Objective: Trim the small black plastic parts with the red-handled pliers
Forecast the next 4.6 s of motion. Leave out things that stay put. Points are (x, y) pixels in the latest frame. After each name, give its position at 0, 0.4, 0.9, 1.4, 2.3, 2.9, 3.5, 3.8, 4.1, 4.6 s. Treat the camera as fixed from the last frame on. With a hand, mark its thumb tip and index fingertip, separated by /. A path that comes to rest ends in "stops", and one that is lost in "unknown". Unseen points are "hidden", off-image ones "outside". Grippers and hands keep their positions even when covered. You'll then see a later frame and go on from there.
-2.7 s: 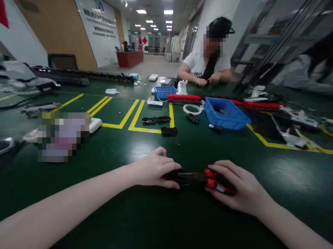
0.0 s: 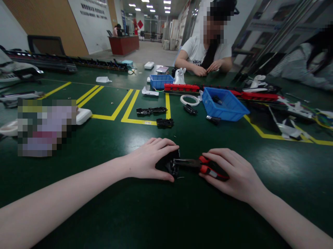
red-handled needle-nose pliers: (202, 165) (203, 168) (203, 169) (204, 170) (200, 172) stops
left hand: (173, 180)/(182, 149) (171, 177)/(180, 153) (172, 178)/(177, 153) (173, 177)/(177, 152) (175, 179)/(177, 150) (177, 185)/(180, 149) (181, 185)/(182, 149) (180, 184)/(181, 149) (181, 187)/(181, 151) (179, 185)/(181, 149)
right hand: (205, 170)/(203, 156) (205, 171)/(203, 156) (204, 174)/(203, 159) (205, 174)/(204, 158) (202, 178)/(199, 163) (201, 177)/(199, 164) (203, 177)/(202, 164) (202, 179)/(201, 165) stops

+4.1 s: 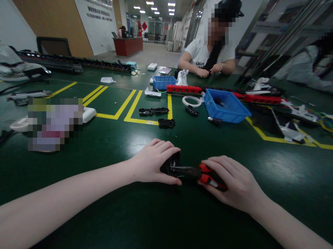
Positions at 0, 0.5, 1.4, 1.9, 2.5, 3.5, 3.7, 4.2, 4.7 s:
small black plastic part: (172, 165) (172, 164) (172, 165) (171, 166) (172, 164) (172, 162) (172, 162) (171, 165) (170, 156)
left hand: (181, 185)/(182, 151) (179, 183)/(182, 148) (181, 185)/(181, 151) (180, 189)/(180, 153) (180, 183)/(182, 148) (180, 181)/(183, 147) (180, 182)/(182, 148) (181, 187)/(182, 153) (179, 171)/(181, 136)
right hand: (203, 177)/(201, 164) (202, 179)/(199, 165) (201, 180)/(198, 167) (207, 177)/(202, 164) (207, 177)/(200, 165) (206, 176)/(199, 165) (206, 176)/(199, 165) (209, 175)/(201, 162) (211, 173)/(205, 161)

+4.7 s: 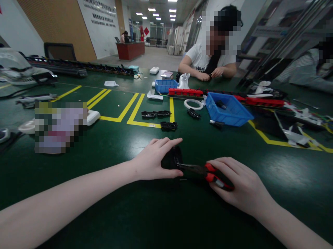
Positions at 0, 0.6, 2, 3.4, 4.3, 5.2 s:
red-handled needle-nose pliers: (207, 172) (209, 169) (208, 167) (211, 165) (213, 166) (210, 174)
small black plastic part: (173, 159) (172, 162) (172, 161) (174, 160) (172, 161) (173, 169)
left hand: (182, 174)/(184, 139) (180, 174)/(179, 159) (176, 166)/(181, 158) (177, 167)/(185, 154) (179, 168)/(183, 157) (180, 176)/(185, 160)

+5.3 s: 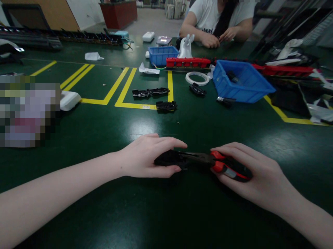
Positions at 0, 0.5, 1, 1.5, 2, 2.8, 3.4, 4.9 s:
red-handled needle-nose pliers: (216, 161) (222, 157) (214, 163) (214, 161) stops
left hand: (178, 167)/(186, 148) (177, 165)/(186, 147) (180, 172)/(187, 150) (178, 166)/(192, 147) (178, 166)/(192, 145) (178, 166)/(193, 149) (178, 162)/(190, 146) (178, 162)/(185, 139)

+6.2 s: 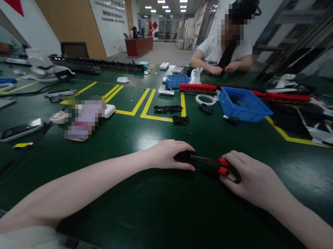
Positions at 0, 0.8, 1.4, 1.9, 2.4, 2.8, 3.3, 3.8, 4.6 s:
red-handled needle-nose pliers: (220, 166) (226, 163) (222, 162) (220, 165) (222, 165) (221, 168) (223, 165) (229, 156) (223, 166)
small black plastic part: (185, 157) (189, 147) (193, 143) (190, 153) (190, 153) (190, 159) (192, 160) (190, 156) (184, 155)
left hand: (195, 171)/(195, 153) (200, 163)/(193, 132) (203, 155)/(188, 123) (202, 172)/(197, 141) (202, 172)/(198, 139) (201, 178)/(203, 143) (204, 177)/(205, 145) (204, 171)/(202, 146) (195, 168)/(195, 144)
right hand: (223, 172)/(222, 165) (227, 171)/(227, 167) (222, 171)/(225, 166) (224, 175)/(224, 169) (226, 173)/(224, 166) (225, 175)/(222, 167) (227, 173)/(222, 159) (233, 162)/(226, 151) (233, 166)/(220, 160)

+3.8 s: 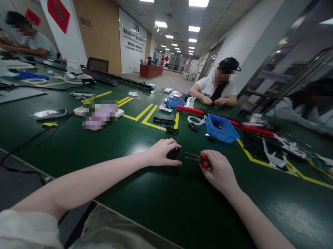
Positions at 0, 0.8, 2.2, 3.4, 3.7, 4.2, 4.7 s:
red-handled needle-nose pliers: (201, 159) (197, 167) (198, 163) (201, 147) (208, 156) (192, 144) (190, 144)
small black plastic part: (174, 154) (170, 153) (170, 153) (170, 153) (170, 154) (168, 148) (169, 149)
left hand: (181, 164)/(183, 148) (176, 163)/(179, 147) (174, 162)/(178, 144) (173, 163)/(179, 140) (174, 163)/(178, 145) (174, 156)/(174, 138) (174, 156)/(175, 139)
right hand: (204, 163)/(200, 155) (204, 168)/(195, 162) (201, 162)/(201, 160) (201, 148)/(203, 145) (201, 158)/(210, 154) (193, 139)/(199, 143) (191, 139)/(196, 145)

